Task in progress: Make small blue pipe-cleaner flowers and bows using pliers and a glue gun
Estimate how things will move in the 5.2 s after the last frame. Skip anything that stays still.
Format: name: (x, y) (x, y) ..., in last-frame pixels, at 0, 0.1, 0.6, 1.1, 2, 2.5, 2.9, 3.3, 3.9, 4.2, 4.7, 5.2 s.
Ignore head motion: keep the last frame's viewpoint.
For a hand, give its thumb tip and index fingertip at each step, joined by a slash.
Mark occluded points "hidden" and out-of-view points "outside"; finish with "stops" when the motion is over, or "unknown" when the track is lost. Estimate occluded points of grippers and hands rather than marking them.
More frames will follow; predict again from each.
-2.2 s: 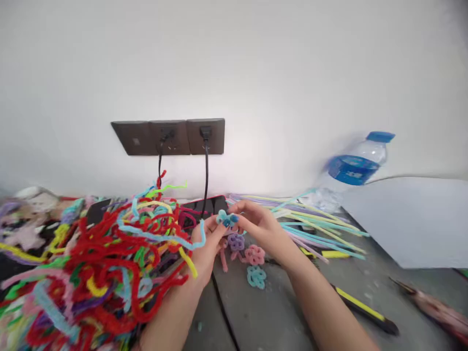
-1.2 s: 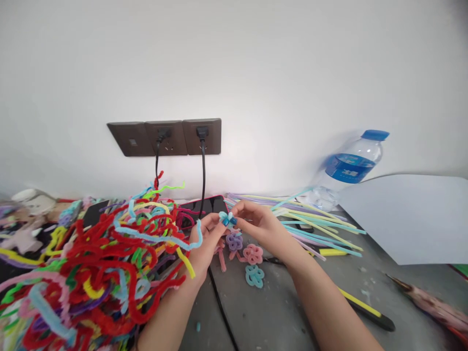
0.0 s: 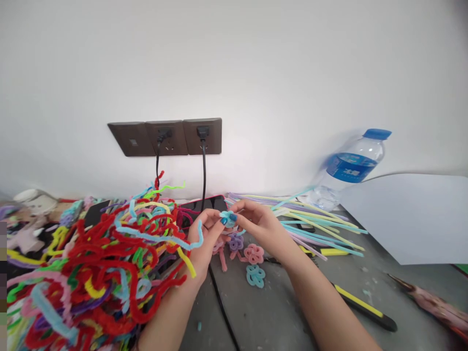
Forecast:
left hand: (229, 218)/(223, 217) (232, 219)/(225, 218) (233, 222)/(229, 226) (228, 215)/(226, 221) (224, 224)/(225, 228) (225, 222)/(221, 221) (225, 219)/(219, 217) (228, 220)/(223, 219) (217, 220)/(222, 218) (224, 220)/(225, 223) (224, 226)/(229, 230) (222, 223)/(222, 223)

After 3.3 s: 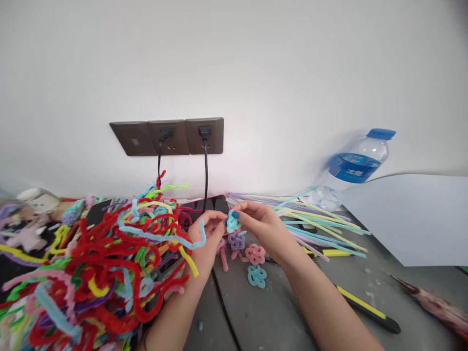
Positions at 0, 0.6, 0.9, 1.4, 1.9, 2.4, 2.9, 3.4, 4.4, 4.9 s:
left hand: (230, 220)/(225, 218) (219, 219)/(224, 218) (226, 220)/(227, 223) (226, 225)/(231, 229) (224, 223)/(224, 223) (228, 221)/(227, 222) (230, 216)/(233, 212) (231, 217)/(228, 218) (227, 214)/(224, 214) (227, 218)/(216, 218)

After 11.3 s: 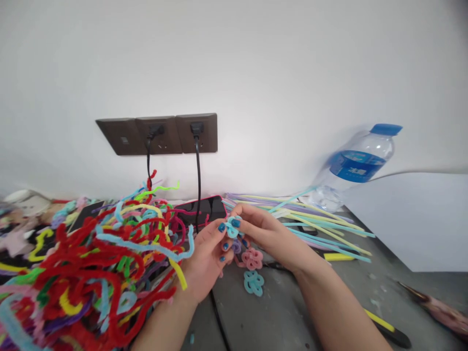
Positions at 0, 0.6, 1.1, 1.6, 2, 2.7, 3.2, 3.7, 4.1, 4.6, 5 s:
light blue pipe-cleaner flower: (233, 227) (232, 224) (224, 213) (230, 219) (219, 213) (222, 218) (227, 228) (224, 227) (224, 223) stops
left hand: (229, 226)/(229, 229) (230, 224)/(228, 229) (226, 221)/(220, 221) (231, 226)/(232, 230) (224, 219)/(221, 222) (217, 224)/(214, 221) (218, 230)/(223, 229) (222, 228)/(222, 230) (224, 222)/(224, 227) (224, 222)/(220, 226) (222, 219)/(219, 227)
right hand: (232, 220)/(232, 226) (229, 217)/(231, 223) (226, 218)/(230, 223) (236, 220)/(229, 223) (223, 215)/(224, 219) (226, 219)/(229, 222) (219, 215)/(221, 224) (222, 216)/(225, 225) (225, 212)/(227, 222) stops

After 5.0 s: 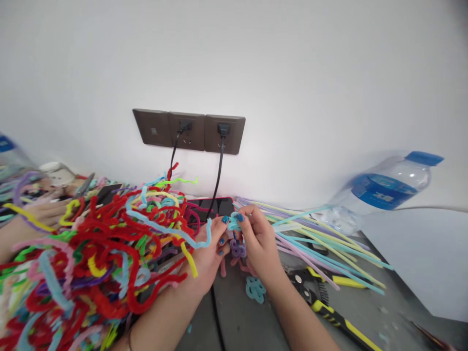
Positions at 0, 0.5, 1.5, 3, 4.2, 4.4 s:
left hand: (235, 218)/(230, 226) (225, 214)/(220, 215) (236, 223)/(231, 223) (232, 225)/(230, 214) (232, 224)/(225, 217) (231, 222)/(224, 218)

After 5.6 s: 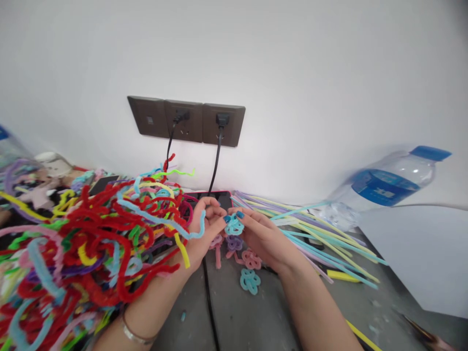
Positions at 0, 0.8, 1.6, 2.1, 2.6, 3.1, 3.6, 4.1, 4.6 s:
light blue pipe-cleaner flower: (234, 225) (236, 224) (234, 224) (227, 214) (234, 219) (231, 214) (231, 217) (231, 216) (231, 220)
left hand: (232, 215)/(218, 208) (235, 222)/(224, 212) (233, 214)/(218, 210) (224, 210)/(211, 207) (238, 217)/(231, 215) (234, 215)/(226, 213) (235, 216)/(227, 214) (235, 216)/(228, 216) (231, 214)/(227, 213)

